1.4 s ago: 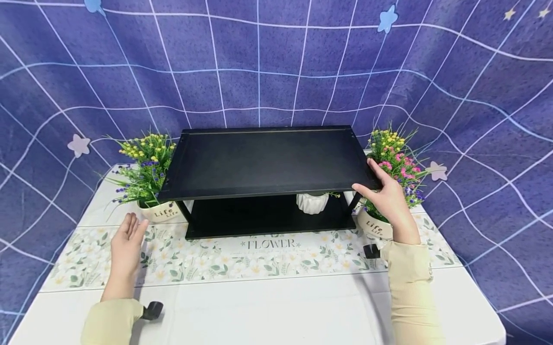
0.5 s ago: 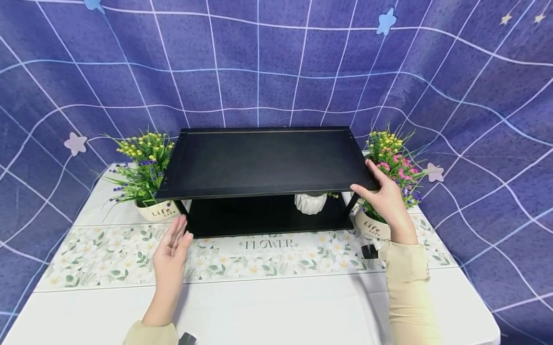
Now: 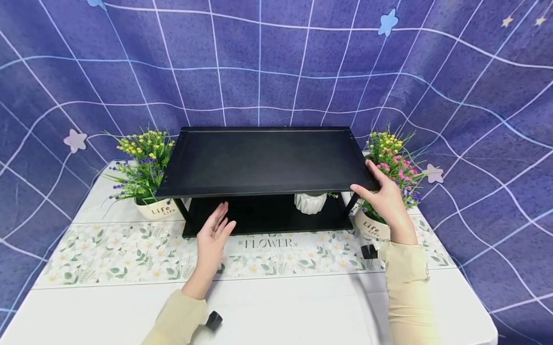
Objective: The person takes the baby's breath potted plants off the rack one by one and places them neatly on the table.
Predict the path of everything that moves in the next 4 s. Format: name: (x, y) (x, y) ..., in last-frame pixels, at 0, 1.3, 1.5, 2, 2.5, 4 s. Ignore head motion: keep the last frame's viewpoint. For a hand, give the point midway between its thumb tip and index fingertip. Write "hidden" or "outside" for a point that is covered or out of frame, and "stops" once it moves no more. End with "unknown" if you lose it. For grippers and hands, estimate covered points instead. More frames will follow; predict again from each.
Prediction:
left hand: (222, 212) (282, 192) (288, 194) (301, 190) (310, 188) (303, 195)

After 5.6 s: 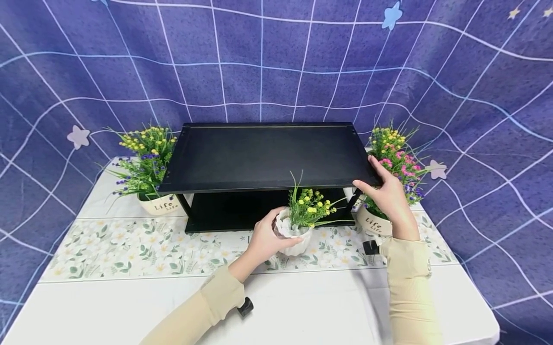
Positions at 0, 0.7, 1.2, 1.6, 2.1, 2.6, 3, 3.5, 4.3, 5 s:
white ribbed pot of yellow baby's breath: (296, 231) (286, 238) (274, 243) (258, 244) (231, 246) (211, 254) (197, 258) (172, 255) (147, 231) hidden
left hand: (289, 223) (279, 231) (268, 238) (251, 237) (223, 240) (202, 250) (185, 257) (158, 254) (134, 225) unknown

